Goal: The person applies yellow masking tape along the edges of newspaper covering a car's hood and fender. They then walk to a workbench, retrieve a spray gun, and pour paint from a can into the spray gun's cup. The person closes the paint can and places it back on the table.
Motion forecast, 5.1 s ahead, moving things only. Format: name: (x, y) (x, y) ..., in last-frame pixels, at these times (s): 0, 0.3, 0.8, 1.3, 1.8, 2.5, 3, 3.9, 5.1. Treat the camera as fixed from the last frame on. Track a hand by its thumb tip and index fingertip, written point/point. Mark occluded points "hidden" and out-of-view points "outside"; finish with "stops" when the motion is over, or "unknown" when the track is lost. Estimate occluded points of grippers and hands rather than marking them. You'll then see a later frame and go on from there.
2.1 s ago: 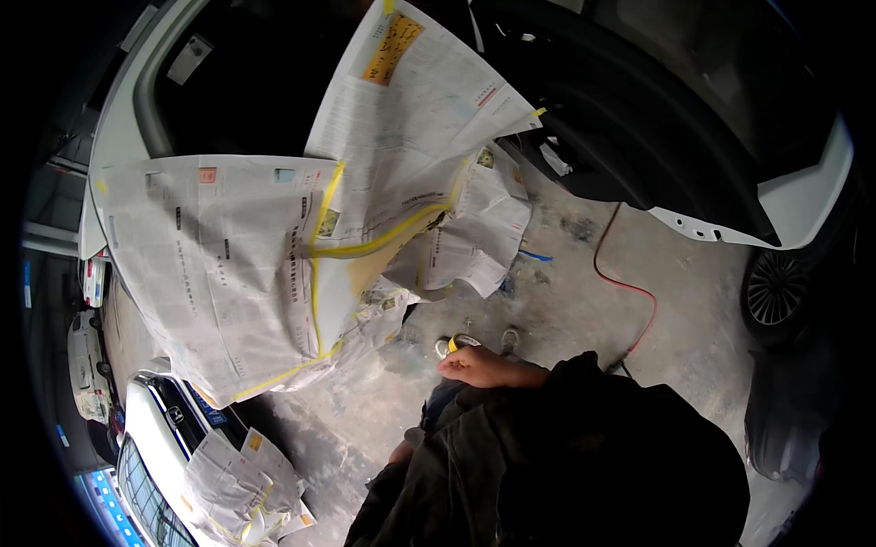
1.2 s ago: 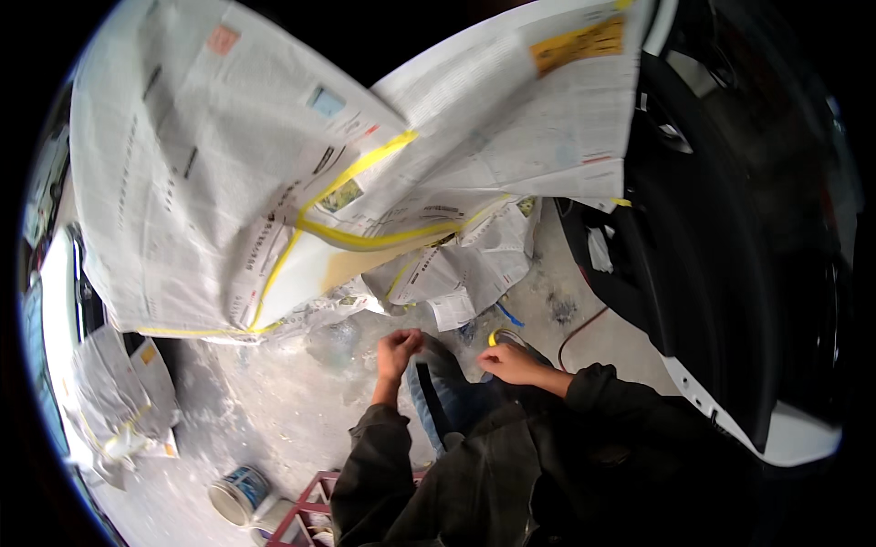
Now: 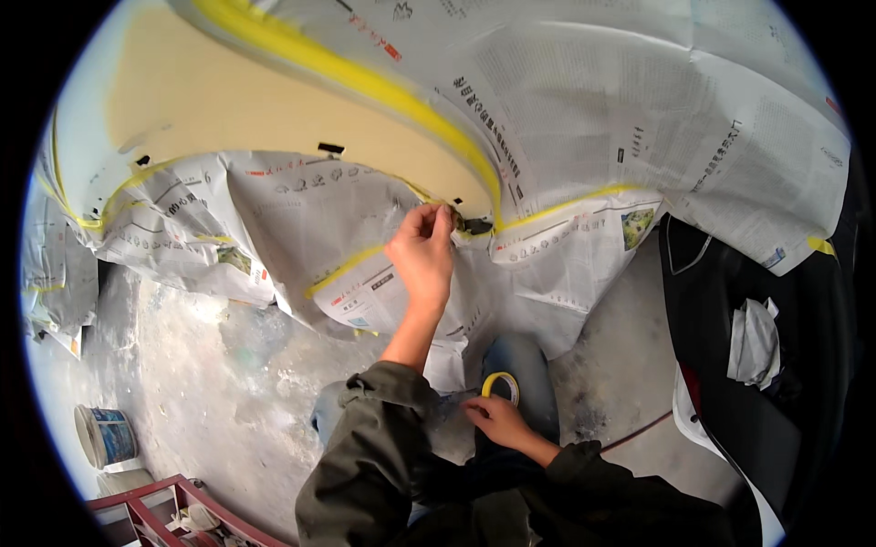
roll of yellow masking tape: (501, 388) (504, 388) (506, 395) (505, 395) (505, 389) (519, 308) (529, 273) (515, 278) (530, 289)
left hand: (442, 209)/(441, 211) (449, 207)/(441, 208) (434, 197)/(432, 201) (428, 202)/(423, 198) (435, 213)/(417, 184) (502, 298)/(491, 291) (472, 249)/(473, 250) (531, 309)/(506, 247) (510, 304)/(509, 286)
right hand: (469, 414)/(466, 406) (473, 413)/(469, 404) (471, 422)/(466, 414) (472, 423)/(467, 415) (484, 408)/(477, 399) (517, 310)/(516, 268) (539, 271)/(523, 257) (526, 312)/(518, 289) (517, 309)/(512, 304)

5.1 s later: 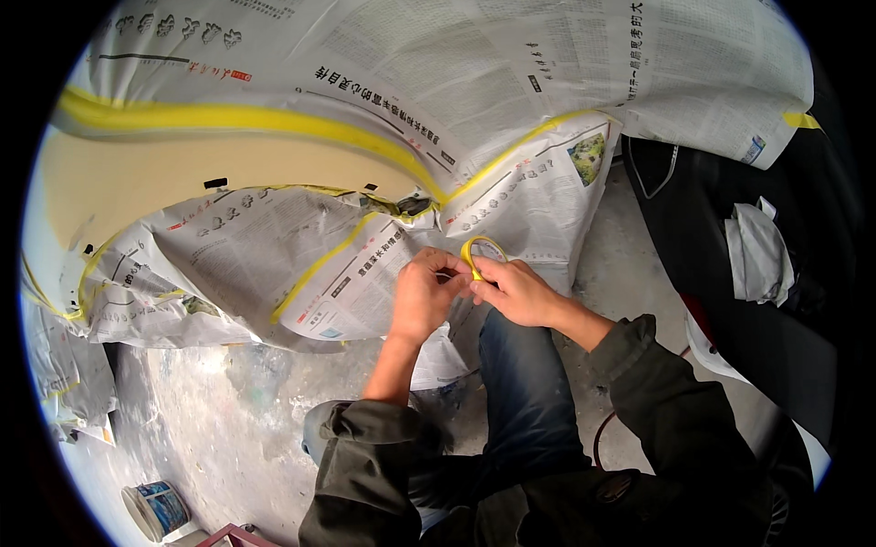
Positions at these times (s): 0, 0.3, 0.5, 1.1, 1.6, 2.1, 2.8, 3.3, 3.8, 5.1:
roll of yellow masking tape: (485, 257) (482, 254) (475, 252) (463, 218) (455, 213) (454, 212) (448, 215) (448, 214) (447, 218) (458, 210)
left hand: (468, 278)/(463, 260) (462, 275)/(456, 266) (452, 267)/(447, 262) (406, 214)/(408, 224) (399, 206)/(403, 220) (397, 206)/(402, 217) (392, 209)/(397, 214) (392, 207)/(398, 214) (391, 208)/(391, 222) (394, 230)/(408, 200)
right hand: (475, 282)/(470, 277) (475, 281)/(468, 276) (471, 276)/(460, 269) (457, 202)/(471, 203) (440, 191)/(462, 190) (434, 192)/(457, 190) (430, 196)/(454, 194) (430, 196)/(453, 194) (425, 200)/(444, 201) (463, 199)/(456, 194)

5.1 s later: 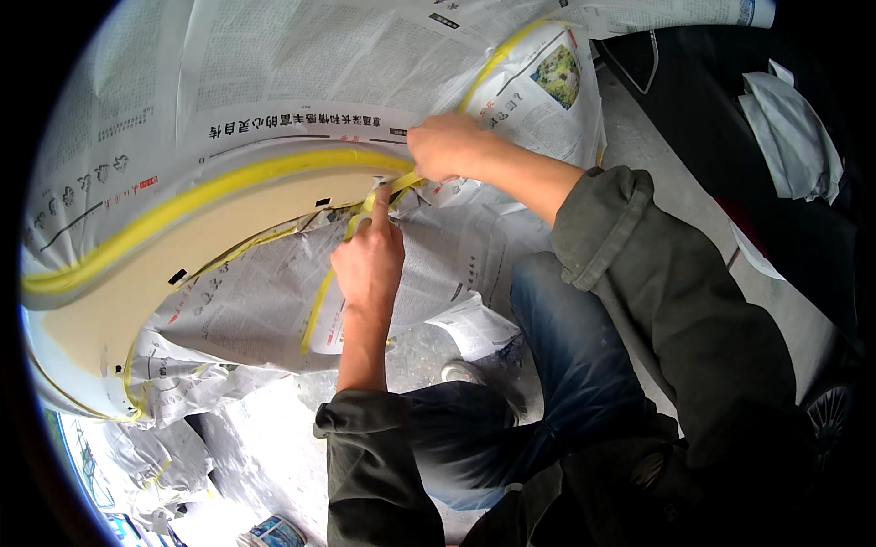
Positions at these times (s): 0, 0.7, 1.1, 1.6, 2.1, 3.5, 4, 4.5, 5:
roll of yellow masking tape: (441, 178) hidden hidden (469, 133) (484, 238) (503, 266) (490, 276) (453, 253) (459, 267)
left hand: (381, 225)/(383, 189) (394, 219)/(393, 182) (389, 221)/(399, 179) (411, 220)/(416, 187) (379, 199)/(396, 217) (264, 235)/(262, 227) (259, 251)/(242, 236) (297, 224)/(296, 217) (291, 216)/(291, 215)
right hand: (440, 165)/(433, 162) (430, 171)/(429, 172) (424, 176)/(432, 177) (450, 136)/(453, 138) (476, 226)/(470, 228) (495, 248)/(490, 255) (478, 260)/(475, 264) (457, 250)/(444, 244) (460, 260)/(445, 256)

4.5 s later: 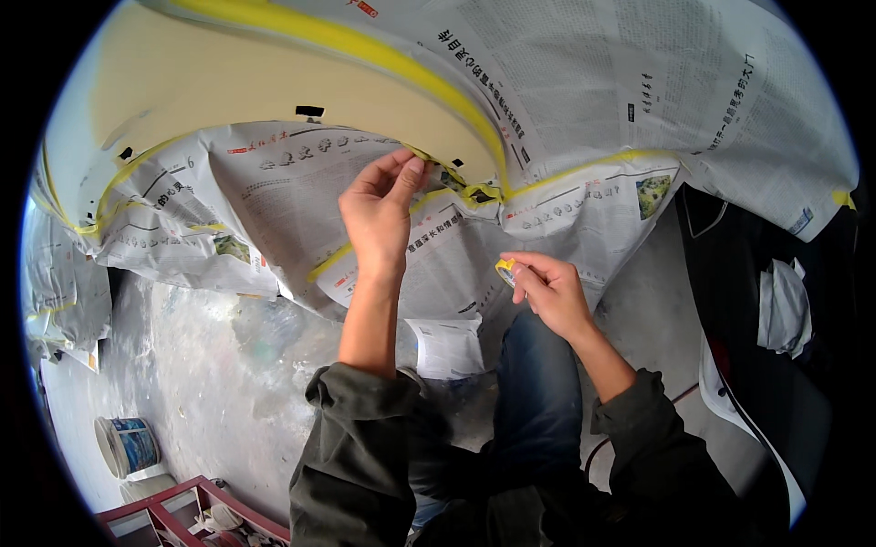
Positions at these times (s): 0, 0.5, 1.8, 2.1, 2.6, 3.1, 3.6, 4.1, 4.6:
roll of yellow masking tape: (511, 272) (508, 286) (516, 277) (509, 246) (516, 222) (511, 212) (508, 210) (490, 234) (519, 236)
left hand: (418, 162)/(415, 156) (419, 152)/(414, 151) (308, 165)/(302, 144) (472, 221)/(473, 218) (472, 205)/(465, 210) (465, 204)/(455, 212) (486, 195)/(475, 211) (483, 195)/(474, 208) (500, 201)/(491, 204)
right hand: (517, 271)/(505, 261) (513, 280)/(499, 271) (522, 275)/(509, 262) (513, 251)/(512, 211) (507, 214)/(515, 213) (498, 204)/(511, 210) (503, 201)/(505, 202) (496, 195)/(488, 202) (517, 197)/(512, 202)

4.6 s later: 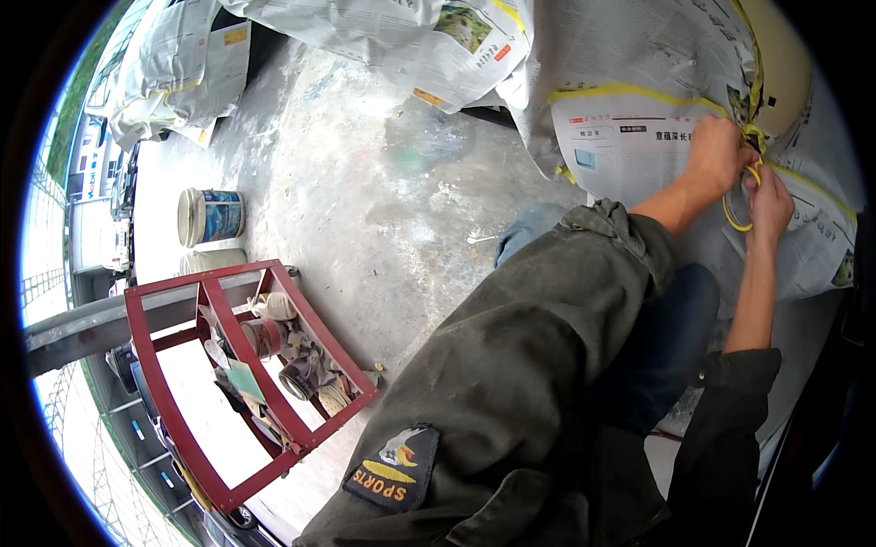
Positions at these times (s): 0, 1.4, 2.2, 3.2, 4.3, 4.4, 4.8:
roll of yellow masking tape: (742, 198) (739, 176) (754, 174) (761, 204) (756, 170) (756, 171) (748, 175)
left hand: (748, 155)/(739, 151) (727, 150)/(722, 149) (742, 144)/(723, 146) (739, 167)/(726, 168) (735, 135)/(716, 140) (741, 137)/(721, 143) (747, 138)/(727, 145)
right hand: (759, 163)/(751, 164) (746, 189)/(746, 173) (757, 158)/(757, 165) (761, 200)/(762, 180) (757, 150)/(757, 163) (758, 152)/(757, 164) (766, 164)/(752, 167)

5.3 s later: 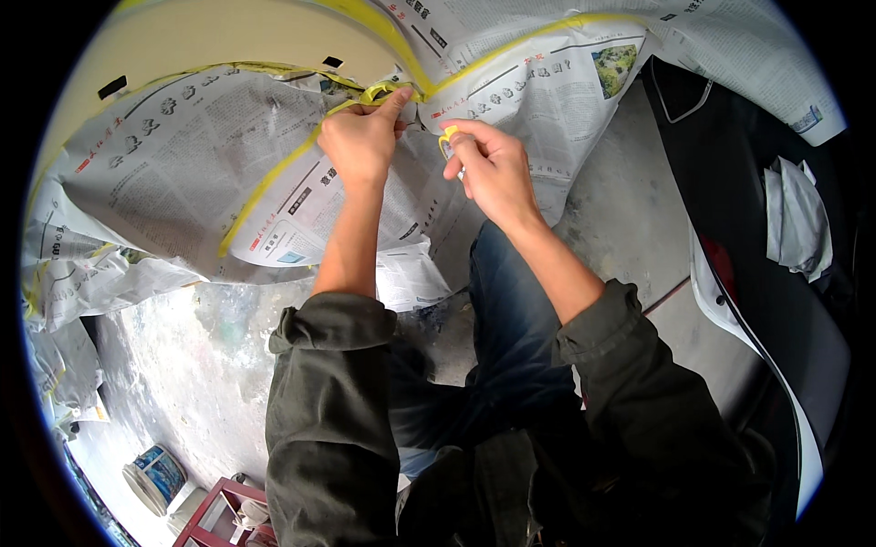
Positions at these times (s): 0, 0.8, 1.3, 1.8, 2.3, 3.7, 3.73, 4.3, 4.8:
roll of yellow masking tape: (454, 150) (413, 131) (430, 110) (427, 108) (443, 166) (433, 110) (431, 110) (463, 147) (465, 206)
left hand: (404, 93)/(393, 117) (389, 118)/(389, 124) (384, 97)/(379, 109) (387, 95)/(375, 122) (389, 93)/(379, 120) (386, 99)/(377, 114) (386, 99)/(375, 115) (386, 96)/(376, 117) (403, 91)/(381, 111)
right hand: (458, 137)/(443, 131) (417, 131)/(410, 112) (409, 94)/(428, 96) (406, 92)/(424, 98) (446, 116)/(437, 130) (415, 95)/(426, 99) (414, 94)/(423, 97) (476, 105)/(460, 115) (471, 171)/(455, 179)

